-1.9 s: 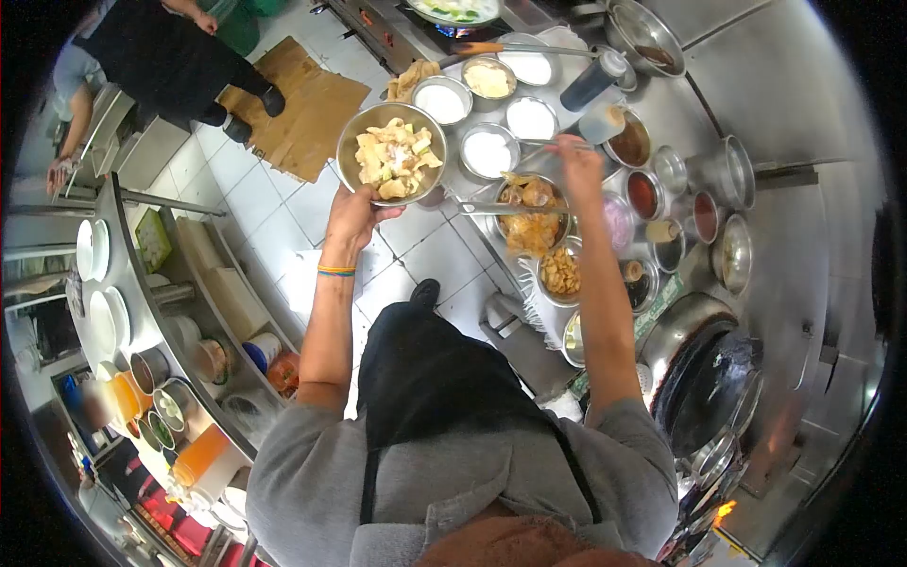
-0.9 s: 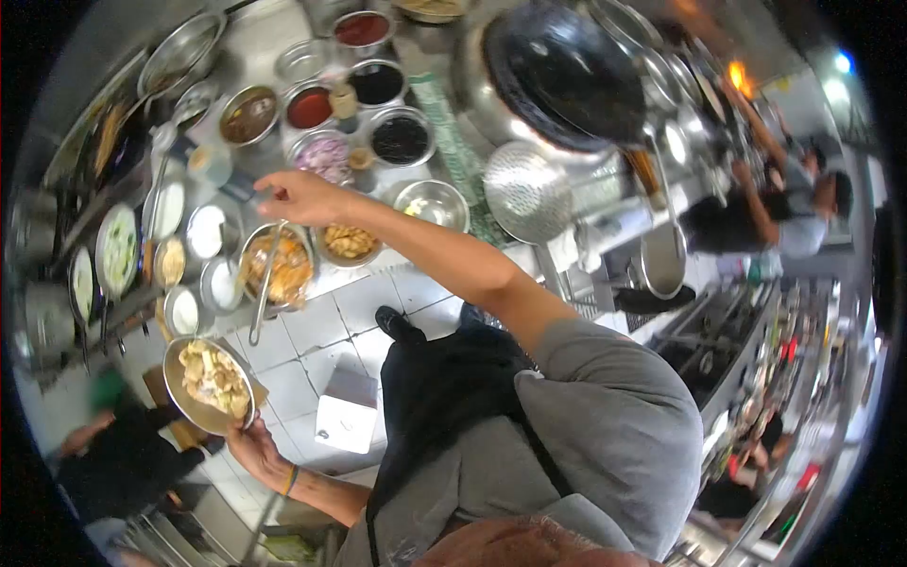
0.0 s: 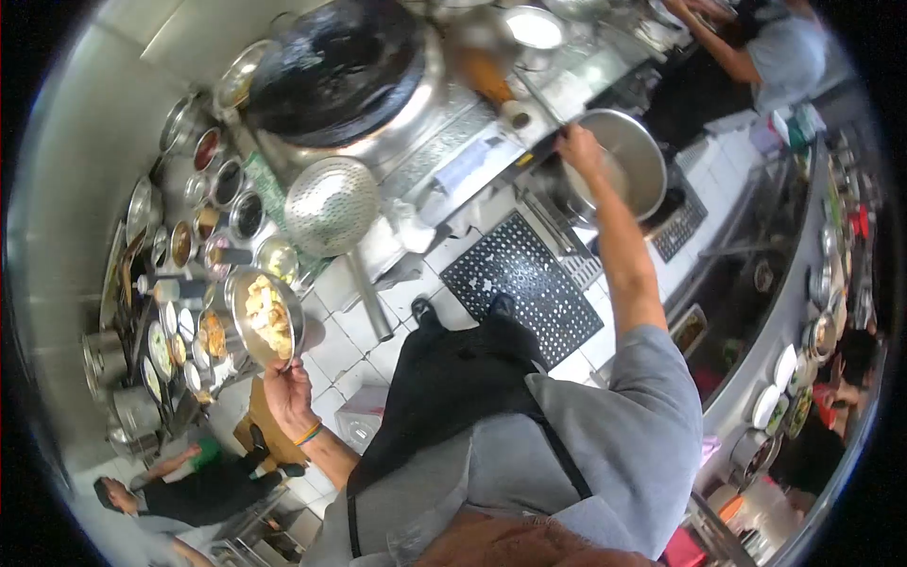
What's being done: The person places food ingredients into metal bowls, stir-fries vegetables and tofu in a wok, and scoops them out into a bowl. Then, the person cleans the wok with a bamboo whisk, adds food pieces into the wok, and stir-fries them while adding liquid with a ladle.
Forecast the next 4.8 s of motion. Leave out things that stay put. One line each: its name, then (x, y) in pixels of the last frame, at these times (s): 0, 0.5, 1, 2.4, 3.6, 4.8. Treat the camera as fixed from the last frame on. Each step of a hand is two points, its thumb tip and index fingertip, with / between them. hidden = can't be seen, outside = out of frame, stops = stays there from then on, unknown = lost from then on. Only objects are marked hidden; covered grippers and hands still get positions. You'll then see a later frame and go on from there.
steel mixing bowl: (265, 318) (277, 223) (290, 157) (361, 55) (333, 72) (283, 58)
long-handled steel ladle: (524, 85) (620, 189) (604, 169) (496, 31) (444, 33) (567, 86)
pale yellow food pieces: (268, 316) (277, 220) (296, 158) (370, 59) (342, 70) (348, 79)
left hand: (281, 357)/(280, 351) (286, 263)/(287, 255) (287, 195)/(291, 189) (352, 71)/(355, 66) (322, 87)/(322, 78) (278, 81)/(268, 70)
right hand: (563, 139)/(566, 132) (588, 259)/(592, 252) (601, 205)/(601, 210) (593, 59)/(565, 62) (507, 89)/(499, 70) (589, 205)/(595, 177)

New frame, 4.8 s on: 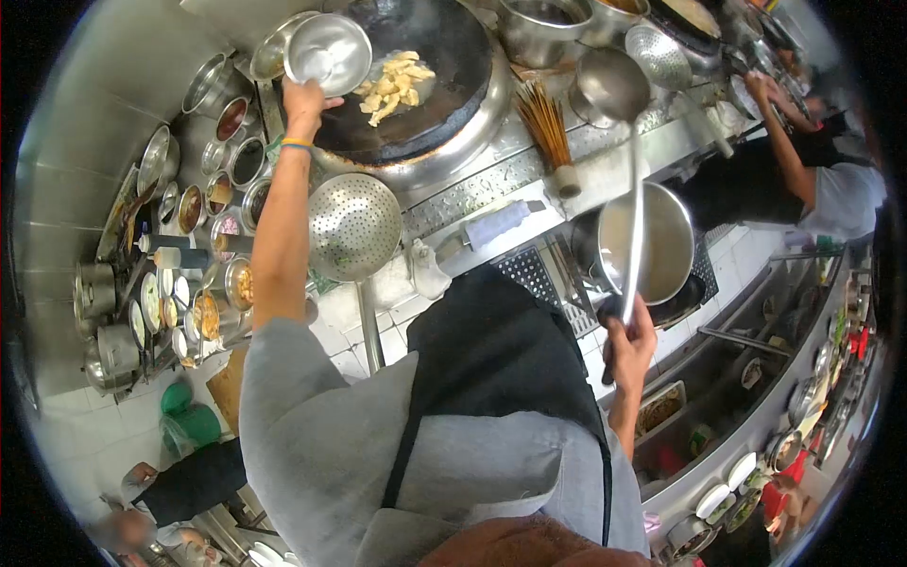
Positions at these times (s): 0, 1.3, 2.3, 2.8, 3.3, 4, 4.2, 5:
steel mixing bowl: (327, 54) (355, 70) (383, 53) (334, 15) (369, 12) (711, 421) (688, 489) (653, 554)
long-handled steel ladle: (635, 191) (677, 298) (460, 102) (509, 92) (588, 157) (645, 438) stops
left hand: (317, 81)/(307, 63) (334, 98)/(334, 89) (366, 75)/(369, 71) (322, 54)/(322, 45) (329, 38)/(320, 49) (699, 403)/(698, 400) (691, 475)/(689, 470) (660, 498)/(651, 496)
right hand: (612, 321)/(627, 291) (673, 343)/(671, 341) (513, 179)/(509, 146) (571, 202)/(557, 157) (592, 267)/(601, 230) (608, 473)/(609, 468) (601, 476)/(603, 471) (594, 481)/(593, 477)

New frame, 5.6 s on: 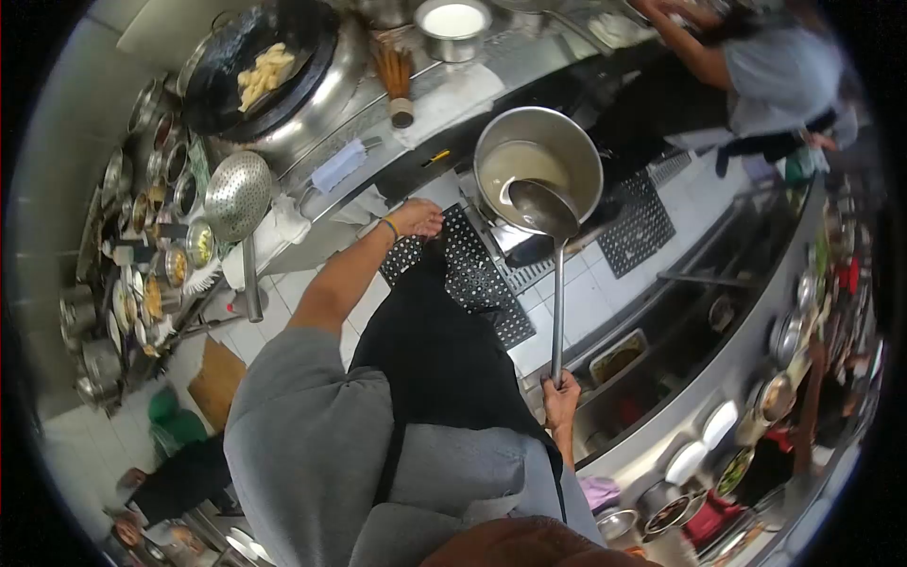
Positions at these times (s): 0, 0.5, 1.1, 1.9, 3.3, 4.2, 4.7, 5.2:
long-handled steel ladle: (558, 283) (527, 112) (457, 39) (458, 51) (471, 55) (472, 44) (481, 46) (456, 46)
left hand: (441, 208)/(442, 210) (431, 154)/(438, 145) (448, 135)/(450, 140) (436, 58)/(438, 38) (396, 46)/(399, 26) (267, 79)/(257, 100) (276, 79)/(267, 97) (274, 77)/(265, 98)
right hand: (545, 376)/(550, 386) (478, 216)/(482, 224) (465, 94)/(476, 77) (475, 107)/(483, 86) (481, 117)/(491, 98) (486, 110)/(495, 91) (491, 104)/(499, 85) (466, 87)/(469, 92)

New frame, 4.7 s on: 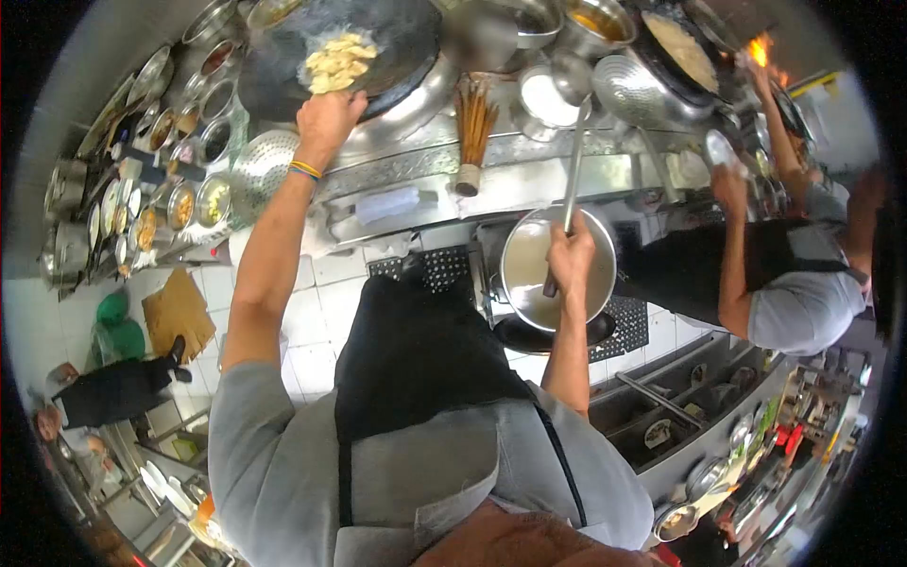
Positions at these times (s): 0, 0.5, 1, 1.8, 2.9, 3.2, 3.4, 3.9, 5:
long-handled steel ladle: (575, 163) (558, 162) (551, 145) (320, 83) (360, 84) (379, 110) (392, 108) (407, 106) (392, 114)
large black wok: (340, 54) (336, 51) (315, 55) (310, 61) (319, 63) (328, 64) (331, 64) (322, 82) (332, 65)
left hand: (365, 96)/(346, 109) (364, 93)/(344, 108) (356, 96)/(344, 109) (339, 104)/(332, 112) (336, 118)/(329, 132) (330, 99)/(323, 108) (325, 98)/(321, 102) (315, 116)/(314, 129) (322, 107)/(320, 120)
right hand: (557, 225)/(572, 207) (547, 209)/(547, 216) (552, 201)/(549, 200) (368, 128)/(367, 117) (417, 152)/(411, 122) (412, 188)/(420, 168) (410, 191)/(426, 172) (405, 189)/(413, 172) (404, 195)/(413, 177)

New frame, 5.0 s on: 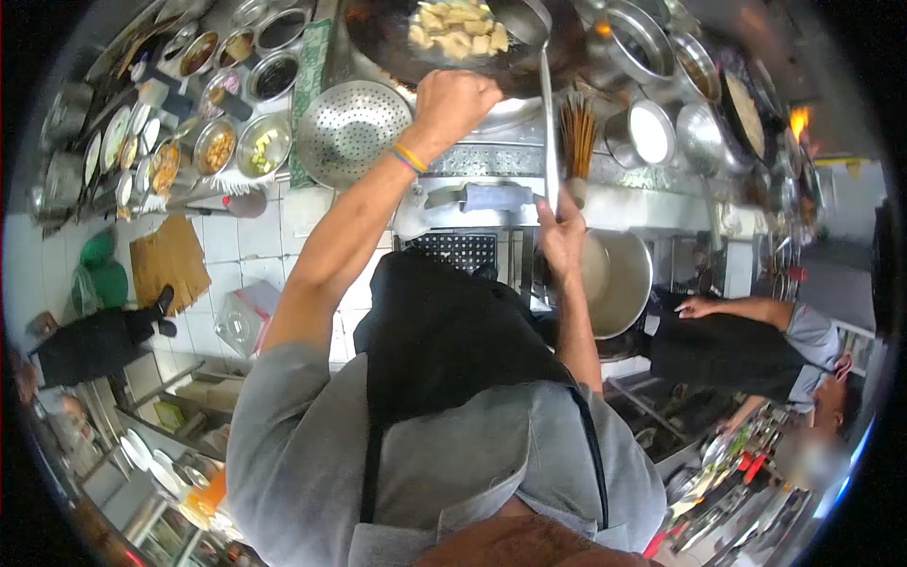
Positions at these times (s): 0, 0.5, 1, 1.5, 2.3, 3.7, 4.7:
long-handled steel ladle: (548, 116) (653, 210) (659, 198) (674, 171) (500, 61) (583, 84) (712, 112)
pale yellow food pieces: (458, 28) (458, 28) (458, 28) (458, 28) (458, 34) (464, 11) (460, 17)
white folded cloth: (411, 214) (411, 214) (403, 201) (339, 177) (452, 84) (451, 111) (468, 80)
left hand: (495, 85)/(480, 96) (427, 197)/(392, 169) (406, 203)/(390, 196) (321, 176)/(364, 149) (450, 48)/(462, 65) (450, 90)/(459, 98) (473, 51)/(472, 64)
right hand: (545, 202)/(551, 186) (627, 232)/(623, 234) (643, 224)/(638, 230) (667, 235)/(659, 225) (556, 118)/(547, 88) (588, 197)/(599, 165) (701, 124)/(708, 114)

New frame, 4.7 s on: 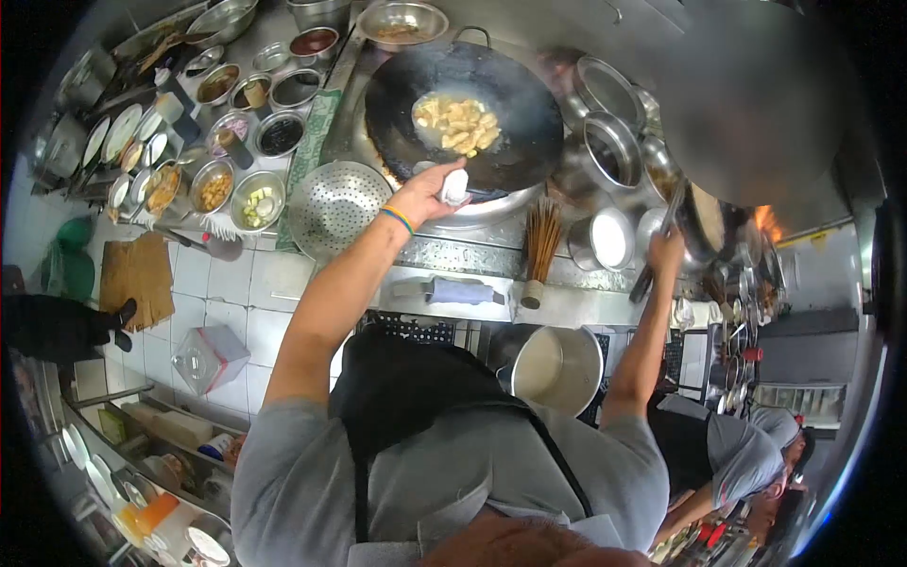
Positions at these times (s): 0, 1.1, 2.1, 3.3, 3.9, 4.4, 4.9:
long-handled steel ladle: (669, 220) (508, 166) (530, 172) (525, 227) (545, 271) (525, 365) (520, 565)
large black wok: (463, 119) (463, 137) (459, 141) (463, 167) (455, 161) (463, 179) (518, 411)
pale yellow food pieces: (456, 123) (460, 84) (455, 85) (442, 171) (488, 185) (503, 236) (556, 489)
white folded cloth: (452, 184) (441, 243) (427, 253) (418, 260) (414, 270) (353, 251) (415, 442)
left hand: (461, 158)/(458, 169) (449, 223)/(451, 229) (441, 226)/(442, 233) (432, 238)/(427, 248) (426, 252)/(428, 259) (383, 248)/(386, 259) (426, 446)/(420, 446)
right hand: (657, 231)/(665, 221) (541, 230)/(544, 204) (565, 236)/(566, 209) (536, 228)/(528, 236) (550, 308)/(546, 315) (517, 392)/(510, 391) outside/(499, 565)

